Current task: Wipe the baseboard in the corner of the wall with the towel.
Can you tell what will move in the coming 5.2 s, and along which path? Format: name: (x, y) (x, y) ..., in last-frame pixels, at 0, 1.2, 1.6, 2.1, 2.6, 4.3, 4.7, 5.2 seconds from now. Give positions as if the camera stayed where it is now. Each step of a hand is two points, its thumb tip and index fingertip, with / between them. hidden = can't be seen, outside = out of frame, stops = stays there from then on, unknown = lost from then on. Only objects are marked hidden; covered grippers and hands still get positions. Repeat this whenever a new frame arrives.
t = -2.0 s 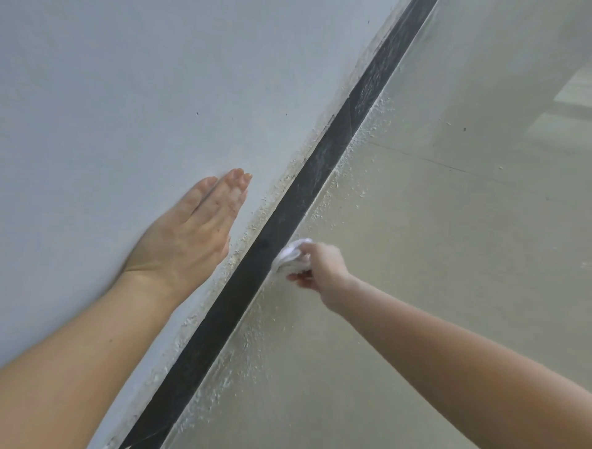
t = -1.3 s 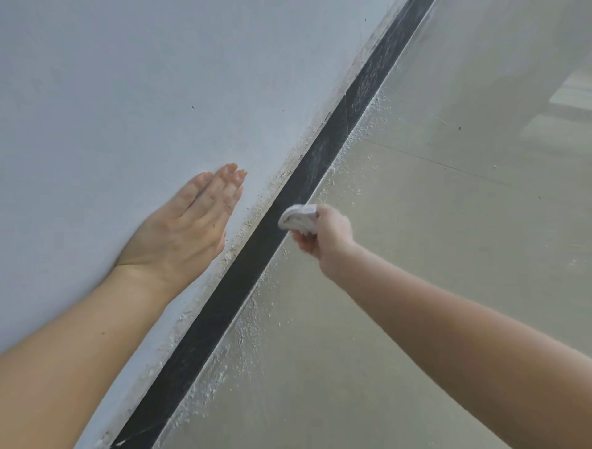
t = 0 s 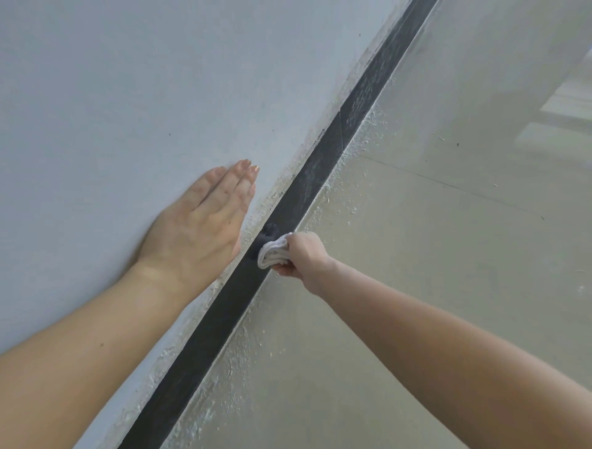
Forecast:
folded white towel: (274, 252) (338, 115) (367, 181) (281, 233) (332, 147) (328, 166) (302, 204) (352, 119)
left hand: (237, 218)/(243, 168) (251, 151)/(281, 118) (273, 169)/(292, 105) (268, 130)/(297, 68) (262, 143)/(297, 72) (262, 133)/(303, 61) (271, 126)/(310, 59) (295, 112)/(317, 46)
right hand: (283, 249)/(274, 244) (341, 103)/(340, 108) (375, 172)/(374, 179) (291, 230)/(294, 232) (343, 145)/(336, 147) (337, 148)/(332, 156) (311, 197)/(304, 201) (362, 118)/(354, 120)

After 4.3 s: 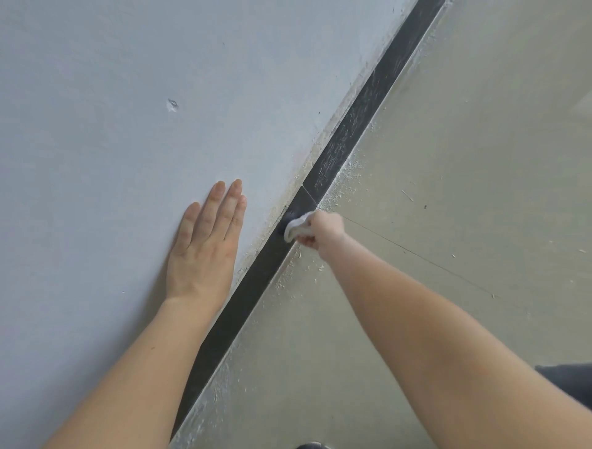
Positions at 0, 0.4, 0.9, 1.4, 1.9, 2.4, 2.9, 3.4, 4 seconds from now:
folded white towel: (298, 228) (264, 278) (316, 190) (340, 155) (343, 191) (318, 194) (352, 180) (342, 163) (319, 178)
left hand: (215, 242)/(240, 192) (219, 241)/(244, 193) (241, 224)/(252, 176) (275, 185)/(277, 138) (316, 122)/(332, 78) (312, 125)/(331, 83) (311, 133)/(329, 84) (309, 137)/(326, 84) (304, 136)/(321, 88)
right hand: (304, 214)/(304, 214) (273, 271)/(266, 274) (324, 191)/(319, 190) (345, 138)/(343, 144) (347, 178)/(348, 186) (321, 195)/(319, 191) (358, 170)/(355, 174) (348, 157)/(350, 154) (322, 182)/(319, 178)

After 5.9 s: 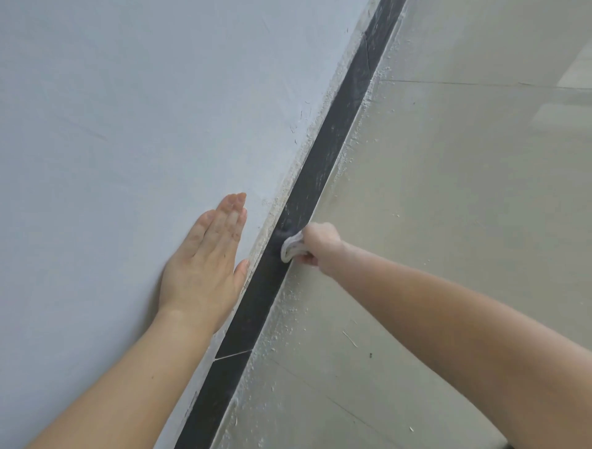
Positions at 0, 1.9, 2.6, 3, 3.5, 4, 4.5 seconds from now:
folded white towel: (294, 246) (327, 182) (320, 170) (303, 225) (352, 156) (370, 67) (352, 111)
left hand: (253, 253)/(242, 198) (266, 238)/(257, 181) (274, 221)/(272, 166) (293, 172)/(296, 118) (295, 173)/(294, 114) (309, 41)/outside (321, 9)/outside
right hand: (303, 233)/(301, 234) (334, 192)/(327, 187) (330, 169)/(319, 167) (312, 219)/(303, 219) (355, 156)/(351, 151) (379, 53)/(369, 63) (354, 101)/(354, 105)

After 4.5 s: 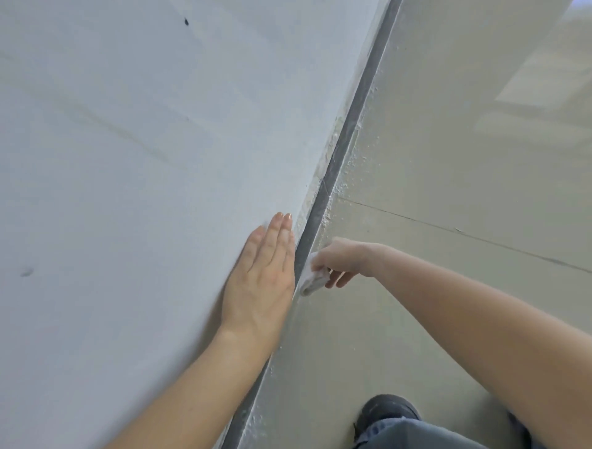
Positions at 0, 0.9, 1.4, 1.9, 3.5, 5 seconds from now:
folded white towel: (313, 278) (288, 311) (313, 295) (312, 256) (316, 218) (336, 189)
left hand: (281, 271)/(302, 218) (288, 244)/(297, 198) (273, 256)/(292, 207) (272, 256)/(290, 209) (301, 248)/(294, 204) (305, 229)/(301, 186)
right hand: (314, 266)/(314, 271) (296, 301)/(293, 301) (320, 291)/(317, 292) (316, 248)/(320, 248) (327, 210)/(320, 209) (340, 193)/(338, 186)

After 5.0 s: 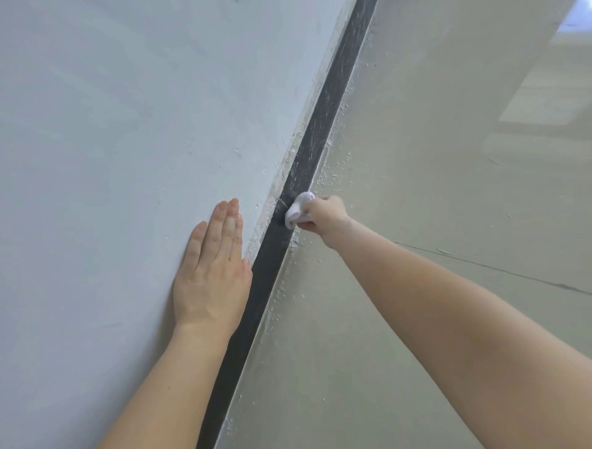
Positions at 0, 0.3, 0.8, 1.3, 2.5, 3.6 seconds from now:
folded white towel: (299, 210) (286, 243) (291, 243) (301, 147) (304, 186) (294, 200)
left hand: (246, 254)/(234, 205) (248, 253)/(235, 204) (247, 251)/(237, 201) (261, 225)/(247, 175) (279, 167)/(284, 116) (272, 167)/(281, 121)
right hand: (302, 214)/(302, 207) (290, 235)/(288, 234) (294, 236)/(295, 233) (300, 130)/(296, 133) (304, 184)/(304, 180) (300, 198)/(292, 205)

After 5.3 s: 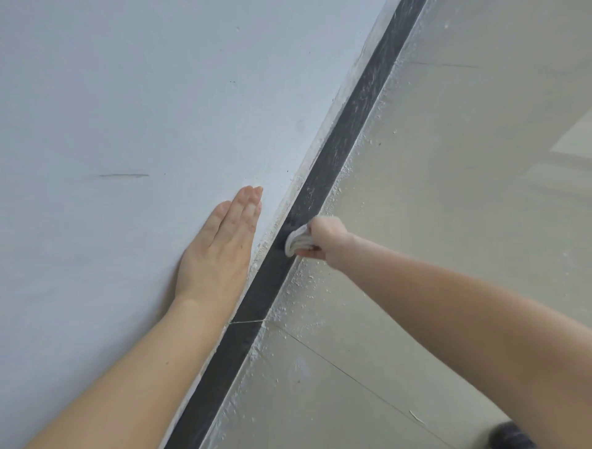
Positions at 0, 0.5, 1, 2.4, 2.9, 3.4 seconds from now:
folded white towel: (299, 241) (315, 240) (323, 176) (340, 164) (398, 98) (387, 38)
right hand: (307, 228)/(302, 226) (317, 239)/(313, 242) (329, 181)/(316, 172) (348, 151)/(344, 151) (404, 86)/(399, 89) (389, 27)/(390, 31)

